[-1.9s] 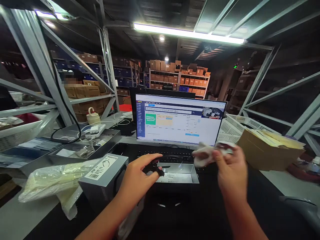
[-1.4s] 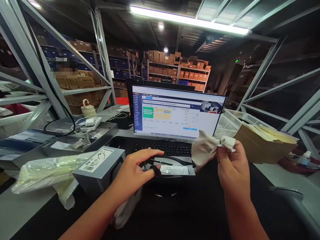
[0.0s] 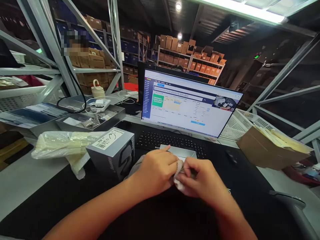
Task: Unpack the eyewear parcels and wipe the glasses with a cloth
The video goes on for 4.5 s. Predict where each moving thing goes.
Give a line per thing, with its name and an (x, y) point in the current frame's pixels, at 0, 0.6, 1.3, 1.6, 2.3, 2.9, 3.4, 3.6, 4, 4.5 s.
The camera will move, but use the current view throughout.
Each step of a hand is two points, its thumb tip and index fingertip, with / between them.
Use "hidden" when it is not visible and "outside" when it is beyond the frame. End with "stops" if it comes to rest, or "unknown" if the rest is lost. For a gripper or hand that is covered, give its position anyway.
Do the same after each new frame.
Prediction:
black-framed glasses: (174, 179) (175, 172) (178, 164) (173, 142) (183, 158) (180, 155) (165, 142) (169, 148) (174, 153) (175, 149)
light grey cleaning cloth: (180, 176) (192, 184) (198, 179) (220, 142) (179, 178) (177, 179) (178, 163) (175, 173) (180, 176) (172, 178)
left hand: (175, 169)/(179, 169) (169, 164)/(178, 159) (169, 161)/(178, 156) (161, 141)/(164, 133) (173, 156)/(178, 150) (168, 161)/(177, 149) (161, 152)/(167, 138) (168, 157)/(170, 141) (177, 165)/(175, 148) (171, 160)/(173, 146)
right hand: (181, 175)/(192, 179) (185, 186)/(201, 184) (198, 181)/(209, 177) (230, 135)/(233, 135) (175, 163)/(182, 159) (171, 167)/(181, 162) (181, 153)/(183, 151) (170, 162)/(173, 158) (176, 164)/(180, 172) (181, 166)/(193, 182)

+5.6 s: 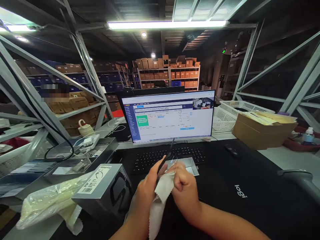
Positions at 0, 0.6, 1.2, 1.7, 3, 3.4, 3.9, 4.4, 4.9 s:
black-framed glasses: (163, 167) (165, 165) (164, 170) (157, 181) (164, 197) (159, 172) (164, 171) (160, 177) (163, 203)
light grey cleaning cloth: (160, 199) (166, 194) (204, 145) (169, 185) (180, 210) (183, 171) (190, 154) (170, 174) (166, 199)
left hand: (161, 177)/(162, 159) (164, 182)/(163, 161) (152, 177)/(162, 157) (151, 179)/(160, 164) (154, 190)/(165, 182) (148, 174)/(151, 162) (150, 172)/(153, 162) (157, 174)/(160, 162) (162, 188)/(171, 181)
right hand: (168, 183)/(182, 193) (166, 181)/(181, 190) (207, 140)/(207, 136) (179, 191)/(170, 187) (180, 219)/(202, 212) (190, 164)/(200, 161) (201, 143)/(204, 146) (173, 177)/(183, 175) (167, 188)/(185, 200)

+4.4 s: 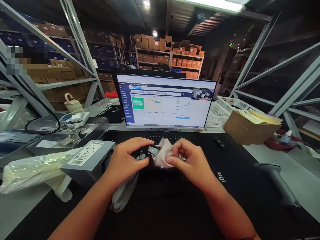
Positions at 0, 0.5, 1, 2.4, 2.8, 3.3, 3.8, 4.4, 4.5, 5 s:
black-framed glasses: (154, 156) (155, 178) (162, 151) (164, 161) (162, 156) (165, 159) (167, 171) (167, 177) stops
light grey cleaning cloth: (165, 154) (158, 175) (166, 158) (172, 150) (169, 151) (196, 144) (175, 166) (173, 178) (179, 177) (181, 176)
left hand: (150, 154)/(154, 143) (155, 165)/(164, 160) (161, 166)/(160, 151) (163, 161)/(161, 163) (161, 158)/(161, 157) (154, 159)/(156, 160) (159, 171)/(164, 170) (166, 174)/(166, 175) (163, 178)/(161, 181) (163, 178)/(160, 179)
right hand: (167, 157)/(176, 156) (159, 166)/(176, 177) (160, 161)/(180, 171) (175, 147)/(189, 153) (166, 152)/(183, 154) (198, 131)/(201, 128) (173, 174)/(169, 167) (171, 183)/(177, 174) (179, 190)/(186, 176) (180, 194)/(186, 181)

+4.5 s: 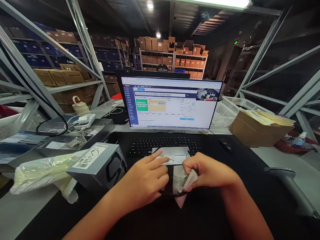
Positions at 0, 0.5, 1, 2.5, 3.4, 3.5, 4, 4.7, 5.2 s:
black-framed glasses: (172, 184) (173, 182) (173, 179) (176, 175) (169, 186) (171, 189) (168, 178) (169, 178) (158, 156)
light grey cleaning cloth: (184, 183) (186, 182) (181, 179) (205, 139) (172, 200) (184, 202) (175, 194) (187, 174) (195, 135)
left hand: (167, 184)/(165, 186) (167, 183)/(164, 184) (170, 180)/(168, 179) (162, 173)/(167, 173) (167, 180)/(168, 182) (166, 184)/(166, 183) (162, 180)/(164, 181) (162, 176)/(157, 179) (154, 155)/(153, 152)
right hand: (184, 196)/(191, 182) (185, 201)/(191, 187) (174, 195)/(183, 183) (206, 136)/(208, 139) (172, 188)/(174, 185) (181, 194)/(189, 190) (172, 186)/(181, 189) (187, 166)/(201, 162) (202, 130)/(206, 132)

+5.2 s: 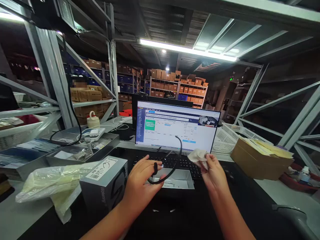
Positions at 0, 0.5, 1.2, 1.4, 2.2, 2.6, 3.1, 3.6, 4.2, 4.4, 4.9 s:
black-framed glasses: (165, 173) (167, 174) (162, 171) (164, 172) (174, 184) (181, 187) (179, 179) (182, 190) (171, 194) (173, 195) (176, 201)
light grey cleaning cloth: (198, 157) (174, 175) (178, 167) (178, 166) (182, 175) (188, 171) (178, 190) (201, 169) (179, 201) (177, 208) (187, 216)
left hand: (162, 172)/(161, 169) (157, 177)/(162, 166) (162, 174)/(160, 167) (162, 175)/(160, 167) (167, 185)/(170, 182) (175, 193)/(177, 191) (166, 186)/(172, 185) (168, 187)/(175, 185) (160, 194)/(171, 193) (166, 194)/(171, 198) (166, 197)/(169, 205)
right hand: (205, 153)/(208, 156) (174, 174)/(179, 171) (190, 162)/(189, 163) (187, 162)/(187, 164) (179, 172)/(190, 180) (191, 163)/(201, 172) (172, 184)/(191, 194) (206, 153)/(206, 162) (174, 203)/(185, 198) (176, 210)/(183, 205) (190, 209)/(200, 209)

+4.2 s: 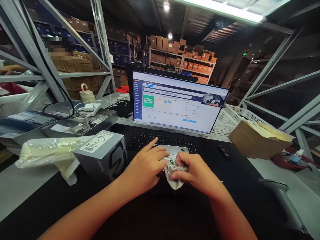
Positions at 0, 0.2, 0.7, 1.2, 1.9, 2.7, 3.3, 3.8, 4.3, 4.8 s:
black-framed glasses: (167, 168) (169, 169) (172, 174) (168, 173) (158, 149) (164, 148) (174, 150) (173, 164) (169, 162) (166, 164)
light grey cleaning cloth: (175, 175) (173, 180) (181, 187) (182, 184) (160, 169) (165, 178) (170, 170) (180, 157) (181, 157) (180, 163)
left hand: (156, 168)/(167, 167) (163, 168)/(167, 171) (162, 170)/(165, 177) (159, 166)/(162, 171) (162, 149)/(159, 140) (165, 163)/(166, 145) (171, 171)/(170, 150) (163, 160)/(171, 147) (158, 163)/(170, 150) (157, 161)/(167, 153)
right hand: (170, 176)/(181, 172) (171, 181)/(179, 178) (185, 181)/(195, 182) (184, 176)/(205, 172) (170, 167)/(173, 180) (169, 162)/(181, 168) (174, 158)/(192, 173) (191, 144)/(201, 154) (180, 162)/(198, 166) (177, 169)/(183, 169)

